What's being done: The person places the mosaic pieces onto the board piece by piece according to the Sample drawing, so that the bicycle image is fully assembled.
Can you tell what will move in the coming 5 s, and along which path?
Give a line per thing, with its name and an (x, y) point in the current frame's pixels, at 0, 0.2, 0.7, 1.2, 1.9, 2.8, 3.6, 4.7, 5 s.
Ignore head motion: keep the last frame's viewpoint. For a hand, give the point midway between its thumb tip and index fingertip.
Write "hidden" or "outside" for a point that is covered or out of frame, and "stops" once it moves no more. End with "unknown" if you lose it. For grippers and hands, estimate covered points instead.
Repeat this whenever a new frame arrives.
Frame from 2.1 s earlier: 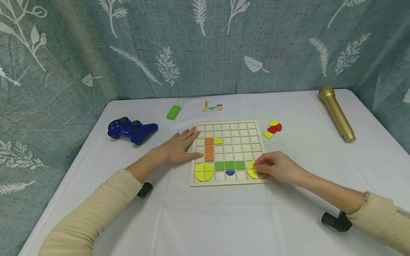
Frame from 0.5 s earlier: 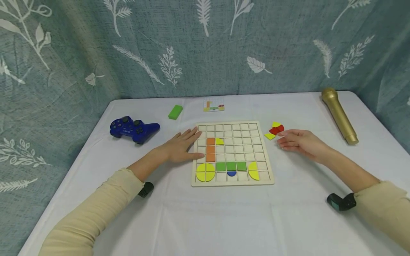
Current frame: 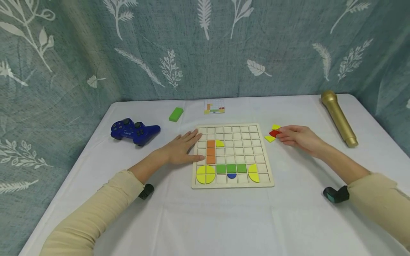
yellow quarter-circle mosaic piece: (270, 138) (270, 138) (269, 139) (267, 139) (272, 135) (263, 162) (261, 167) stops
right hand: (269, 129) (267, 129) (260, 132) (256, 136) (259, 137) (252, 161) (251, 165) (271, 126) (272, 119)

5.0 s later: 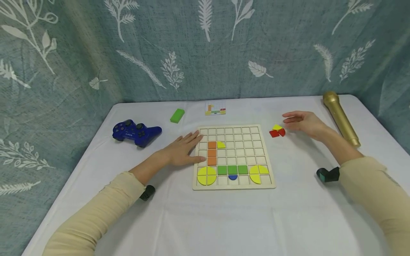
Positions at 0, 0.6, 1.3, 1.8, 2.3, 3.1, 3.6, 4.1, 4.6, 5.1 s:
yellow quarter-circle mosaic piece: (277, 127) (276, 127) (275, 126) (274, 125) (275, 126) (266, 158) (265, 177) stops
right hand: (273, 121) (266, 124) (263, 124) (263, 122) (264, 125) (256, 155) (254, 173) (254, 175) (255, 172) (256, 164)

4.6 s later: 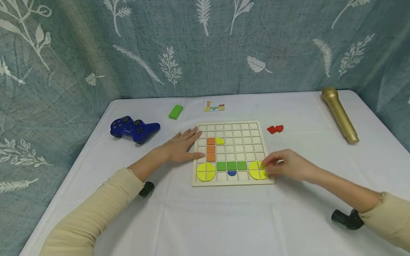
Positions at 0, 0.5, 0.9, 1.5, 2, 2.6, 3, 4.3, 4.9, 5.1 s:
red quarter-circle mosaic piece: (280, 128) (280, 128) (280, 128) (280, 128) (279, 126) (279, 126) (280, 125) (267, 129) (267, 131) (264, 133)
right hand: (254, 167) (255, 160) (264, 141) (272, 125) (268, 125) (266, 126) (268, 123) (255, 128) (255, 129) (254, 132)

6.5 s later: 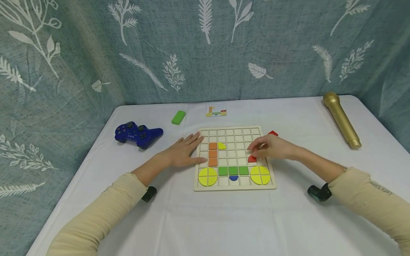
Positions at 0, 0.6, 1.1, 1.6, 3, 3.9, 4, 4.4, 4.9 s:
red square mosaic piece: (273, 134) (273, 134) (273, 134) (273, 134) (278, 128) (266, 154) (265, 155) (262, 160) hidden
right hand: (241, 153) (242, 153) (257, 127) (263, 123) (266, 129) (257, 151) (256, 153) (253, 158) unknown

